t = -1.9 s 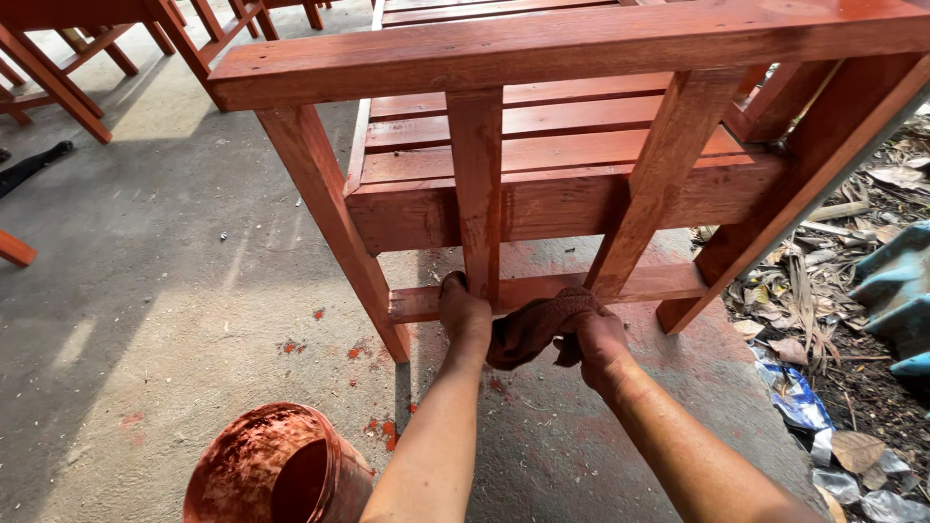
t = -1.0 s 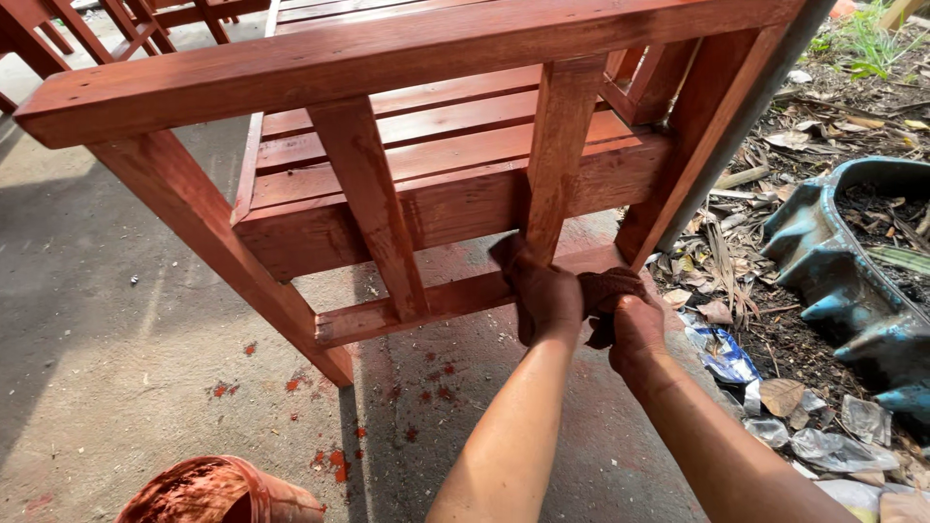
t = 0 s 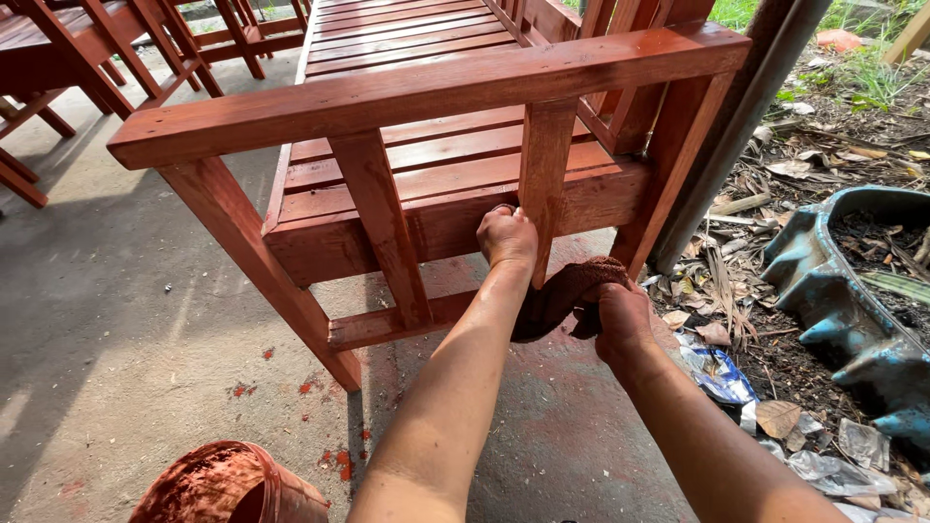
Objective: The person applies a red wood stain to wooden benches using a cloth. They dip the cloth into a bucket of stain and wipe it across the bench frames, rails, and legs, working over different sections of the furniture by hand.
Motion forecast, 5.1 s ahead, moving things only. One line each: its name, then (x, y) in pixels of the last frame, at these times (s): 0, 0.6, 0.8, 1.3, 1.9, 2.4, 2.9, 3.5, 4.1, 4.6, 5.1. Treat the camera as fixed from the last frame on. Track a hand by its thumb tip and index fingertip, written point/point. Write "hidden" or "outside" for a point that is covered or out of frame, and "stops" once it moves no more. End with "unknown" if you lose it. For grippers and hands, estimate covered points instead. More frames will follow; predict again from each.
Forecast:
stained reddish-brown cloth: (561, 293) (584, 237) (582, 242) (572, 272) (561, 318) (574, 314) (559, 302) (440, 331) (374, 295) (365, 283) (344, 303)
left hand: (517, 209)/(523, 220) (541, 111)/(542, 126) (540, 137)/(540, 150) (531, 223)/(531, 218) (528, 285)/(514, 278) (545, 299)/(543, 293) (550, 330)/(531, 301) (343, 288)/(349, 283) (323, 213)/(264, 185) (313, 204)/(302, 186) (312, 297)/(339, 282)
right hand: (591, 290)/(588, 272) (595, 248)/(593, 224) (601, 249)/(598, 229) (593, 281)/(590, 264) (581, 320)/(577, 311) (615, 290)/(602, 281) (610, 257)/(605, 240) (487, 262)/(483, 255) (397, 276)/(398, 265) (404, 246)/(398, 235) (382, 258)/(385, 231)

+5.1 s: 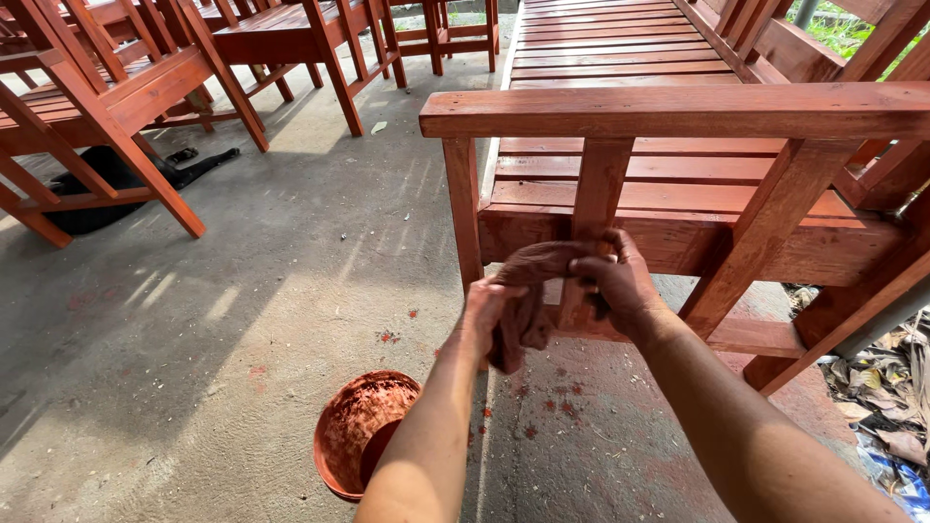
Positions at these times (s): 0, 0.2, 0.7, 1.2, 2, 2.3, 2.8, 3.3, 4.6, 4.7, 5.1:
stained reddish-brown cloth: (526, 291) (496, 296) (486, 289) (479, 291) (474, 286) (473, 290) (482, 303) (482, 289) (482, 338) (480, 346) (480, 310)
left hand: (503, 277)/(523, 270) (486, 267)/(494, 269) (487, 255)/(493, 280) (489, 248)/(492, 259) (485, 225)/(493, 231) (483, 228)/(490, 231) (489, 264)/(490, 259) (481, 267)/(483, 276) (479, 303)/(479, 311) (479, 300)/(477, 304) (470, 259)/(477, 258)
right hand: (573, 259)/(579, 235) (548, 304)/(547, 283) (556, 223)/(550, 225) (484, 187)/(482, 188) (474, 160)/(482, 141) (474, 166)/(486, 147) (485, 201)/(483, 199) (492, 208)/(483, 201) (494, 264)/(492, 259) (491, 269)/(489, 266) (488, 224)/(483, 222)

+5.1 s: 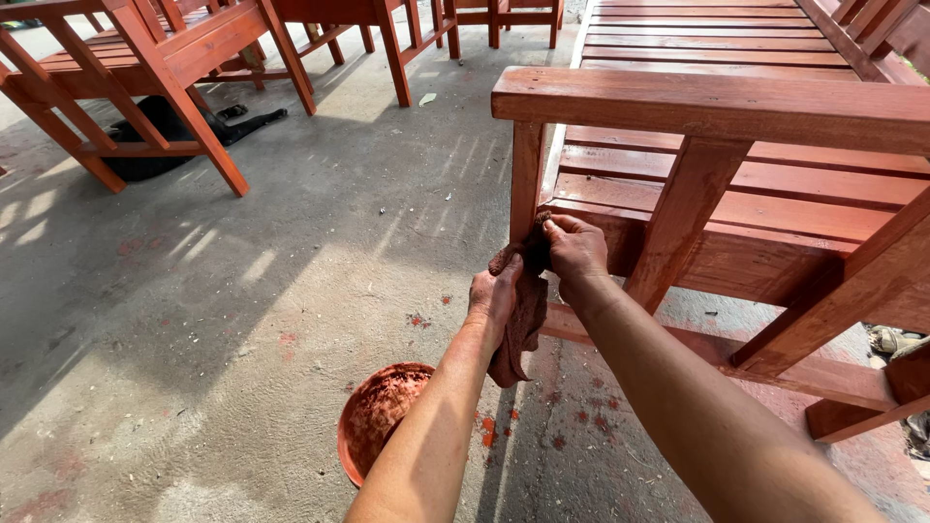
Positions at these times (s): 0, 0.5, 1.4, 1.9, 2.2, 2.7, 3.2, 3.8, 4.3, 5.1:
stained reddish-brown cloth: (523, 311) (522, 344) (517, 376) (509, 373) (513, 362) (512, 359) (514, 376) (512, 363) (498, 390) (531, 345)
left hand: (519, 254)/(526, 254) (512, 285)/(512, 311) (534, 325)/(536, 313) (524, 333)/(523, 331) (526, 322)/(527, 308) (524, 328)/(523, 327) (533, 345)/(518, 343) (521, 355)/(511, 348) (517, 362)/(503, 364) (512, 291)/(534, 308)
right hand: (544, 219)/(538, 216) (545, 265)/(543, 261) (529, 292)/(526, 285) (530, 280)/(529, 270) (532, 272)/(529, 264) (537, 268)/(529, 263) (533, 300)/(532, 291) (535, 307)/(526, 296) (528, 345)/(517, 341) (582, 322)/(556, 339)

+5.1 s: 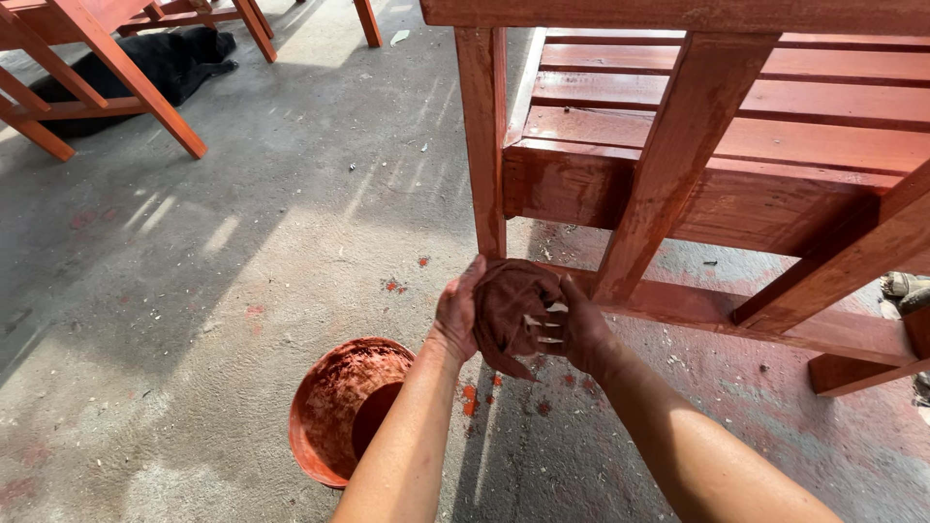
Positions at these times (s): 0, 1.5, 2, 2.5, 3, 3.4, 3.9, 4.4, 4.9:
stained reddish-brown cloth: (509, 308) (524, 274) (511, 278) (513, 281) (525, 280) (517, 273) (526, 304) (488, 223) (492, 207)
left hand: (483, 251)/(510, 268) (569, 287)/(545, 274) (540, 294)/(537, 280) (545, 280)/(532, 267) (549, 307)/(524, 278) (542, 295)/(523, 263) (529, 310)/(514, 289) (493, 237)/(459, 213) (506, 211)/(452, 194)
right hand: (565, 280)/(537, 299) (620, 319)/(612, 320) (635, 314)/(629, 309) (643, 313)/(636, 308) (651, 319)/(643, 314) (651, 311)/(643, 305) (640, 319)/(631, 311) (627, 320)/(618, 317) (637, 305)/(625, 302)

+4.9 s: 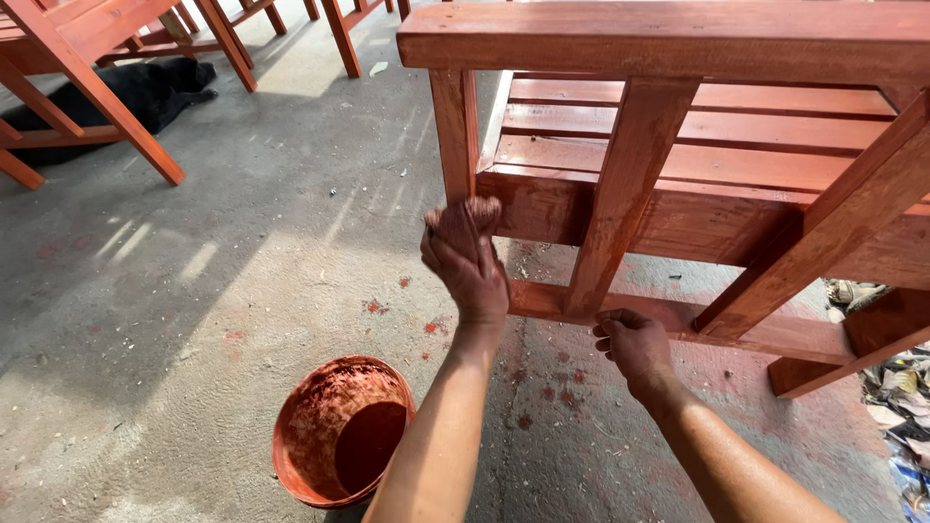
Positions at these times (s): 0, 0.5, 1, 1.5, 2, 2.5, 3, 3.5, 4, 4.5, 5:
stained reddish-brown cloth: (468, 230) (451, 87) (465, 189) (483, 306) (503, 313) (514, 328) (518, 330) (543, 330) (555, 348) (565, 344) (537, 381)
left hand: (481, 234)/(430, 218) (470, 90)/(422, 76) (474, 193)/(438, 176) (485, 296)/(461, 279) (434, 311)/(459, 297) (470, 318)/(480, 314) (490, 321)/(492, 324) (484, 328)/(463, 339) (459, 345)/(451, 331) (483, 294)/(462, 287) (452, 341)/(442, 334)
right hand: (607, 319)/(597, 317) (593, 313)/(586, 312) (589, 321)/(581, 320) (551, 352)/(552, 332) (546, 328)/(536, 314) (528, 334)/(540, 326) (525, 317)/(516, 304) (556, 294)/(540, 303) (570, 331)/(562, 329) (573, 339)/(565, 330) (536, 365)/(531, 363)

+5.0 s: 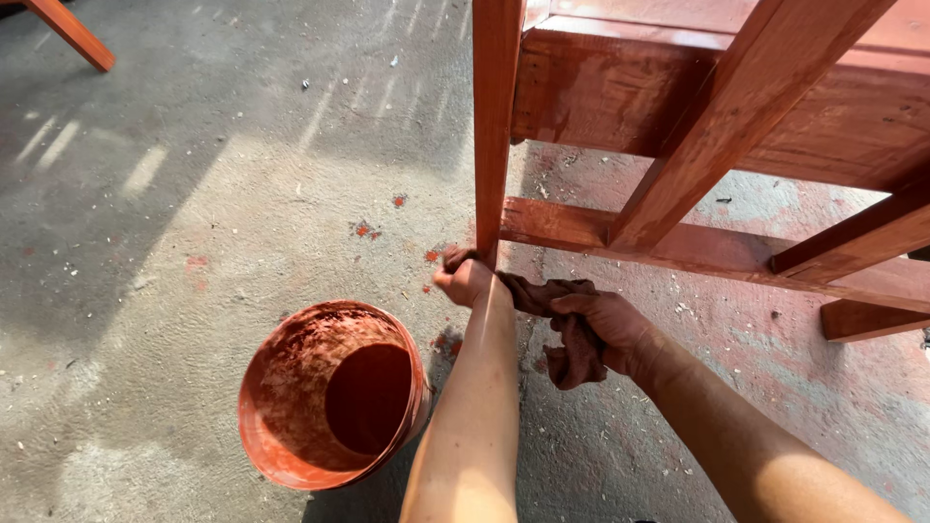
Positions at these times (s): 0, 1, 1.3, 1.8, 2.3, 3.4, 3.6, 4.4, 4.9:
stained reddish-brown cloth: (555, 317) (549, 333) (551, 330) (562, 317) (565, 312) (581, 318) (578, 312) (568, 319) (583, 315)
left hand: (454, 269)/(442, 259) (476, 288)/(459, 291) (490, 283)/(482, 287) (498, 266)/(485, 263) (503, 250)/(473, 248) (529, 279)/(537, 272) (523, 247)/(532, 235) (494, 271)/(505, 251) (511, 254)/(504, 239)
right hand: (560, 303)/(552, 298) (537, 315)/(535, 317) (542, 313)/(526, 297) (560, 307)/(554, 308) (572, 316)/(564, 314) (596, 321)/(586, 322) (582, 313)/(576, 318) (578, 316)/(570, 319) (594, 322)/(584, 326)

